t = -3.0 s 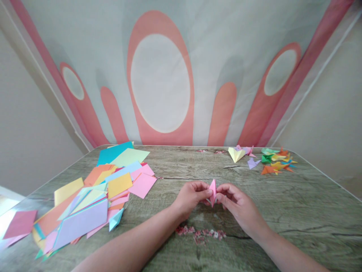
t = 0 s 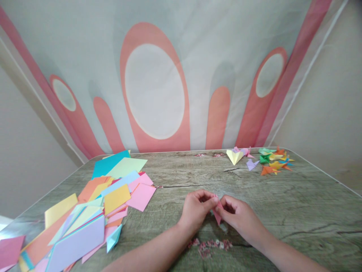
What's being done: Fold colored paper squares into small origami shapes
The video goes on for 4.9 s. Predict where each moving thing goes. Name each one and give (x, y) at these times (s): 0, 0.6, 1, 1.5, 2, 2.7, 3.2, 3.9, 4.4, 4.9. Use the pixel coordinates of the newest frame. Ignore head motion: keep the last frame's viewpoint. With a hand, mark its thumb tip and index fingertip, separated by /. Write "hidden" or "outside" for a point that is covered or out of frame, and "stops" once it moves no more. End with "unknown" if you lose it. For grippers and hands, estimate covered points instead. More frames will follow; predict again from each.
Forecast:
left hand: (221, 200)/(217, 201) (219, 198)/(217, 201) (217, 197)/(216, 202) (218, 196)/(218, 200) (221, 201)/(218, 205) (219, 199)/(216, 204) (218, 198)/(214, 205) (223, 204)/(219, 208) (223, 210)/(222, 213) (224, 209)/(221, 214)
right hand: (215, 206)/(221, 218) (215, 207)/(221, 217) (215, 207)/(221, 218) (215, 207)/(221, 218) (215, 208)/(221, 219) (214, 209)/(220, 221) (214, 210)/(221, 222) (217, 205)/(223, 215) (220, 201)/(221, 208) (222, 198)/(221, 203)

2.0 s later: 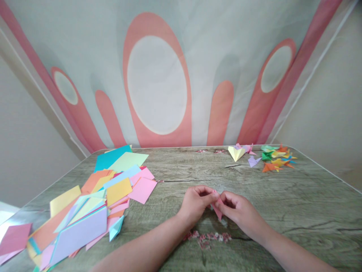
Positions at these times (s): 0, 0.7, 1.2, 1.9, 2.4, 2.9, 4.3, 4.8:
left hand: (221, 195)/(218, 199) (219, 193)/(216, 199) (218, 192)/(215, 199) (223, 198)/(219, 202) (223, 204)/(222, 207) stops
right hand: (215, 202)/(221, 213) (214, 203)/(220, 215) (214, 204)/(220, 216) (217, 199)/(223, 209) (221, 196)/(221, 202) (222, 193)/(221, 197) (221, 198)/(220, 195) (222, 200)/(221, 199)

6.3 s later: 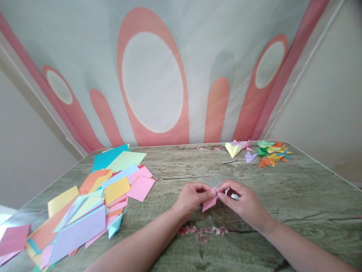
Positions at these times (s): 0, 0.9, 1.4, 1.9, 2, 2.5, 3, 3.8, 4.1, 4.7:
left hand: (218, 194)/(214, 197) (218, 193)/(215, 196) (217, 190)/(214, 194) (218, 190)/(215, 194) (219, 190)/(215, 194) (219, 191)/(215, 195) (218, 190)/(214, 194) (219, 195)/(215, 186) (221, 197)/(216, 188) (215, 191)/(211, 185)

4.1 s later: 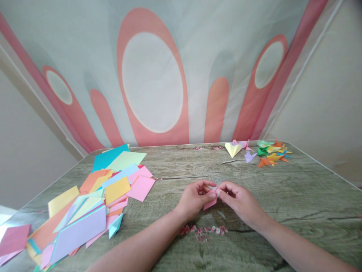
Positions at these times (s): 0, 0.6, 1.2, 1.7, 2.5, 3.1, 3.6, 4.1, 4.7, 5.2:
pink folded paper piece: (210, 201) (210, 195) (209, 193) (209, 193) (209, 194) (209, 194) (206, 191) hidden hidden (181, 164)
orange origami figure: (264, 162) (264, 162) (264, 162) (261, 164) (260, 162) (263, 164) (262, 163) (216, 185) (209, 182) (212, 185)
left hand: (220, 196)/(216, 188) (215, 191)/(211, 185) (215, 191)/(212, 185) (215, 191)/(212, 186) (215, 191)/(212, 187) (215, 192)/(212, 187) (207, 189)/(207, 183) (202, 179)/(206, 175) (211, 185)/(211, 184) (214, 187)/(215, 189)
right hand: (217, 191)/(217, 198) (219, 187)/(218, 192) (273, 157)/(275, 158) (262, 160)/(263, 163) (259, 161)/(259, 158) (266, 161)/(260, 155) (264, 161)/(265, 163) (224, 182)/(224, 181) (221, 191)/(217, 184) (220, 183)/(218, 182)

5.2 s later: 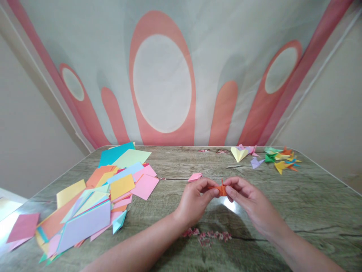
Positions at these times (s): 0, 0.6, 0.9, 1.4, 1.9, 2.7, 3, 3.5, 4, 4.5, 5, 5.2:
pink folded paper piece: (195, 177) (195, 177) (195, 177) (196, 186) (198, 196) (196, 200) (197, 201) hidden hidden hidden (193, 196) (195, 199)
orange origami figure: (222, 190) (221, 190) (222, 192) (222, 191) (218, 199) (212, 196) (213, 195) (209, 195) (209, 198) (209, 200) (211, 196) (210, 200)
left hand: (220, 191)/(221, 193) (226, 194)/(217, 190) (214, 180)/(217, 176) (216, 222)/(230, 212) (209, 201)/(211, 194) (209, 201)/(207, 204) (210, 200)/(207, 206) (204, 201)/(208, 200) (208, 202)/(210, 194) (205, 196)/(210, 195) (206, 195)/(203, 187) (212, 204)/(210, 197)
right hand: (227, 188)/(225, 186) (222, 192)/(221, 184) (219, 191)/(219, 190) (224, 186)/(220, 188) (218, 196)/(217, 190) (214, 201)/(215, 204) (215, 201)/(216, 205) (218, 199)/(215, 200) (214, 201)/(214, 205) (217, 196)/(215, 192) (217, 197)/(220, 202) (216, 202)/(217, 208)

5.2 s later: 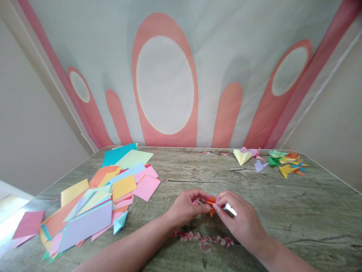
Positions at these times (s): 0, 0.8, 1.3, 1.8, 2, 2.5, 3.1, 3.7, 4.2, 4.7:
orange origami figure: (212, 204) (213, 203) (216, 216) (215, 205) (215, 205) (210, 206) (258, 186) (270, 170) hidden hidden
left hand: (213, 208)/(212, 201) (211, 206)/(209, 209) (212, 214)/(214, 218) (215, 208)/(214, 203) (215, 208)/(213, 198) (209, 206)/(210, 204) (208, 207)/(209, 204) (208, 208)/(210, 206) stops
right hand: (218, 206)/(219, 212) (214, 202)/(213, 208) (213, 213)/(218, 218) (214, 202)/(217, 210) (212, 204)/(216, 212) (214, 206)/(213, 205) (264, 185)/(265, 190) (275, 170)/(273, 170) (254, 156)/(245, 149) (251, 155)/(244, 151)

